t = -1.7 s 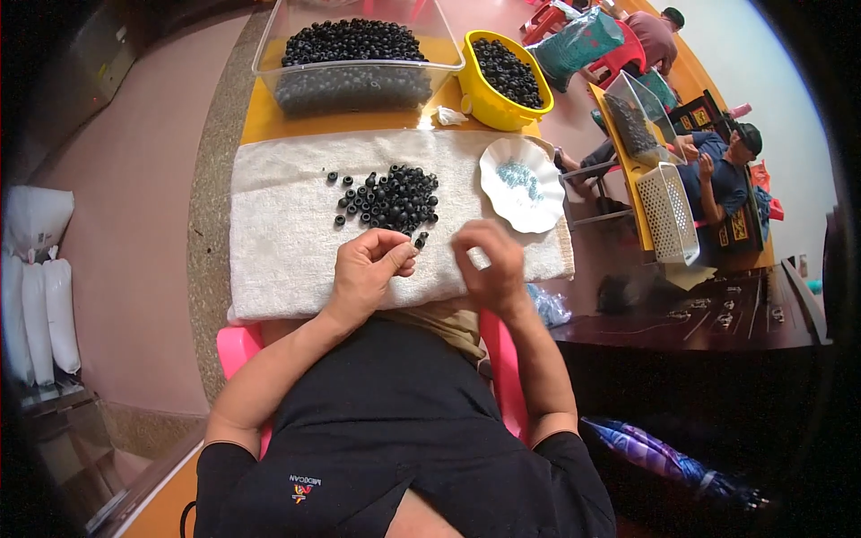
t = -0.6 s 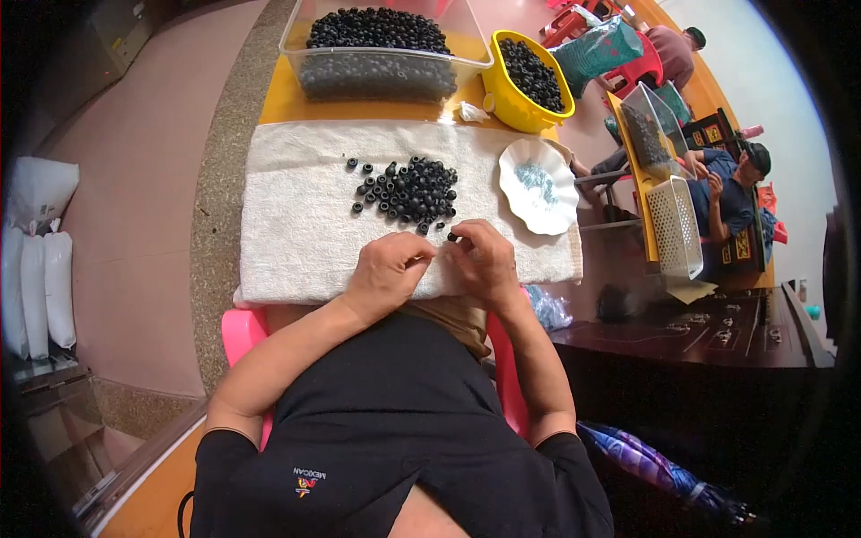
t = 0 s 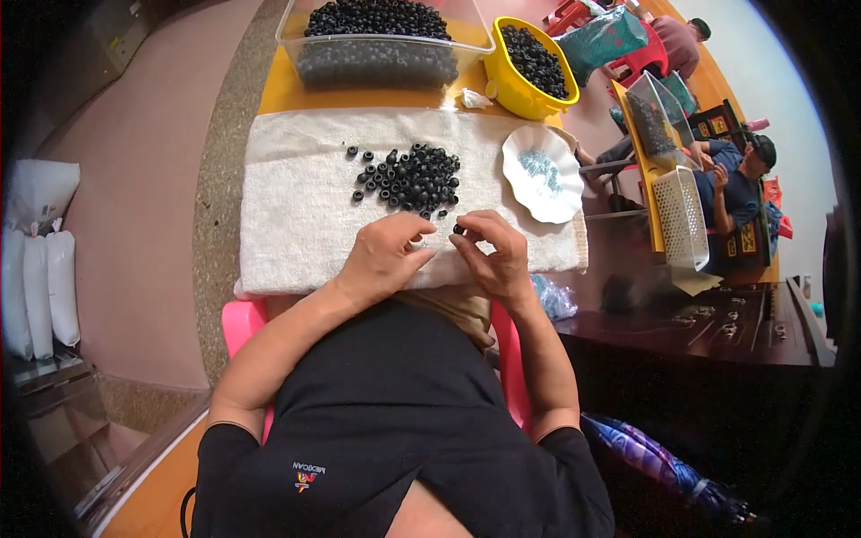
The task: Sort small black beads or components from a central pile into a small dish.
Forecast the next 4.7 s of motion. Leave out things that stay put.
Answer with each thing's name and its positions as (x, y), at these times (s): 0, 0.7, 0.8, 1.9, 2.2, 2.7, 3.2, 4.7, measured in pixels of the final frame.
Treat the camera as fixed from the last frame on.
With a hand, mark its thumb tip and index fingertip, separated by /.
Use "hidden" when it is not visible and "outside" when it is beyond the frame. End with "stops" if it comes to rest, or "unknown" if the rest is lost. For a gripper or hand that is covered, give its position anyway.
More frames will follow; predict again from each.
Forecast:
small black bead: (459, 230) (436, 231) (437, 228) hidden hidden hidden hidden hidden
left hand: (431, 250)/(430, 231) (425, 231)/(429, 223) (423, 228)/(427, 219) (413, 212)/(417, 202) (414, 215)/(420, 208) (434, 240)/(434, 236) (438, 253)/(436, 241) (434, 244)/(433, 238)
right hand: (458, 239)/(462, 221) (432, 243)/(434, 219) (432, 242)/(434, 217) (434, 255)/(421, 243) (448, 242)/(443, 231) (451, 237)/(448, 228) (449, 253)/(445, 246) (451, 222)/(447, 213)

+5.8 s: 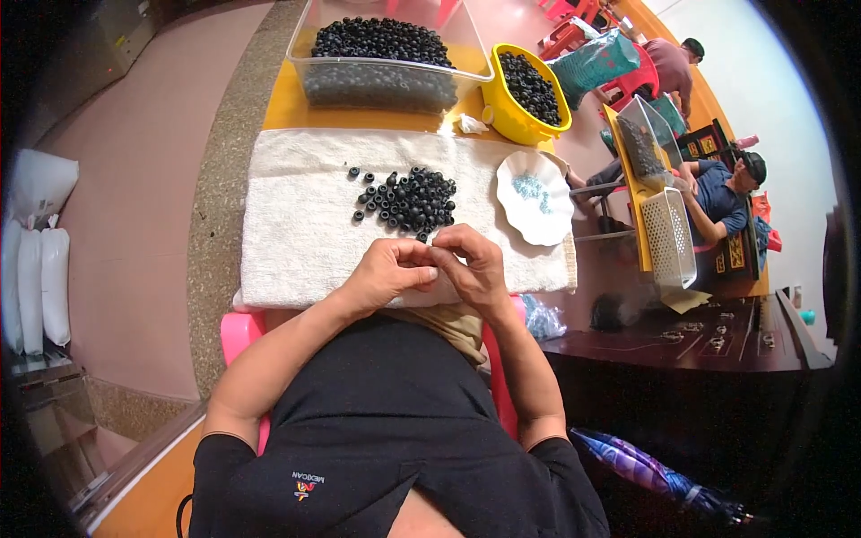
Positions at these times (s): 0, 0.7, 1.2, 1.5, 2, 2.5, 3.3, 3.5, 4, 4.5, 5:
right hand: (434, 253)/(439, 246) (440, 261)/(441, 254) (442, 266)/(439, 256) (446, 276)/(443, 266) (448, 277)/(443, 267) (445, 278)/(440, 267) (438, 277)/(439, 257) (437, 277)/(439, 252) (438, 280)/(442, 244) (509, 211)/(513, 197) (528, 144)/(534, 127)

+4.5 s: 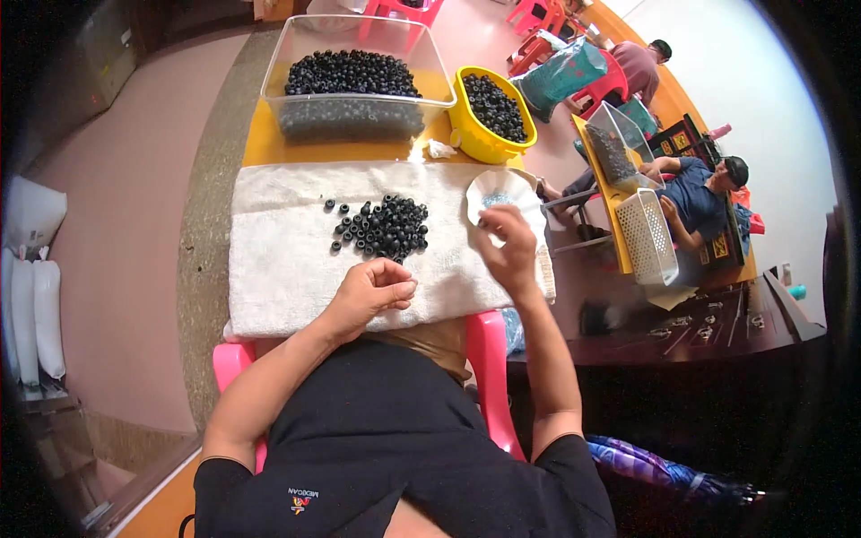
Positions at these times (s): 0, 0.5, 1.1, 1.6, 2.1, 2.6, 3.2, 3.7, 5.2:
small black bead: hidden hidden (426, 247) (416, 277) hidden hidden hidden hidden (412, 280)
right hand: (481, 230)/(483, 216) (495, 164)/(499, 147) (430, 254)/(425, 241) (412, 288)/(415, 272) (411, 293)/(411, 266) (431, 284)/(431, 262) (508, 231)/(506, 228) (482, 244)/(484, 235) (416, 290)/(419, 280)

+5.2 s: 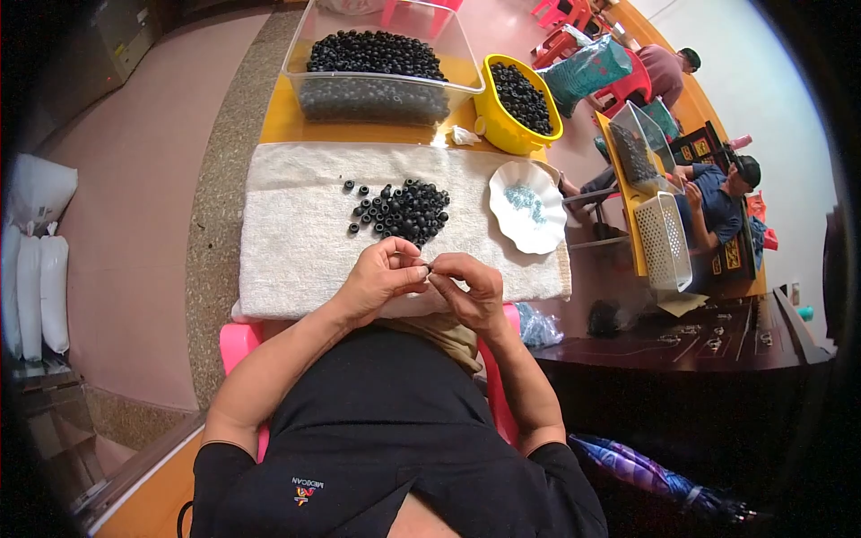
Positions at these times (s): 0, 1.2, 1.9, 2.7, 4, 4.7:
left hand: (422, 270)/(419, 255) (418, 267)/(415, 260) (400, 242)/(396, 237) (403, 245)/(399, 242) (407, 248)/(401, 246) (409, 251)/(403, 247)
right hand: (433, 278)/(437, 268) (431, 282)/(429, 260) (430, 255)/(429, 238) (434, 244)/(434, 236) (443, 250)/(434, 236) (444, 255)/(435, 247)

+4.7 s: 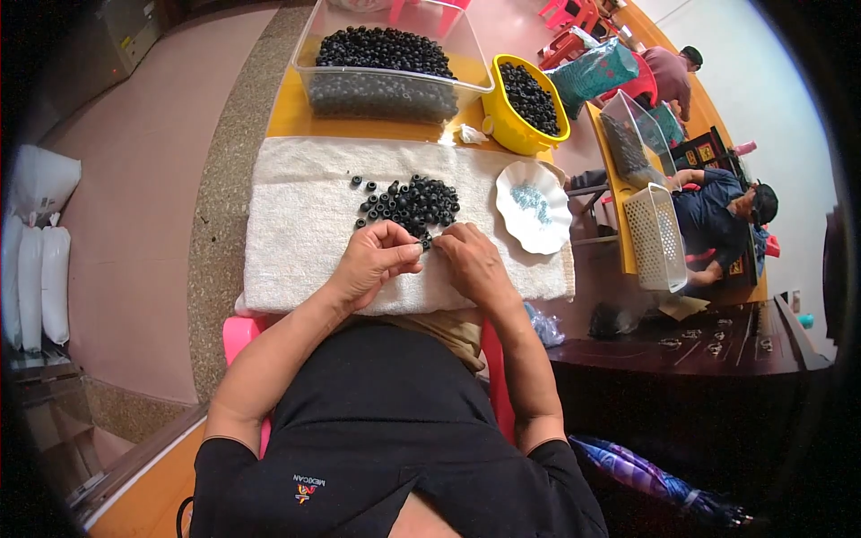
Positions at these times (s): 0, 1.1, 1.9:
left hand: (415, 247)/(409, 243) (424, 263)/(420, 251) (426, 271)/(421, 258)
right hand: (449, 252)/(441, 244) (436, 260)/(428, 256) (437, 267)/(432, 264)

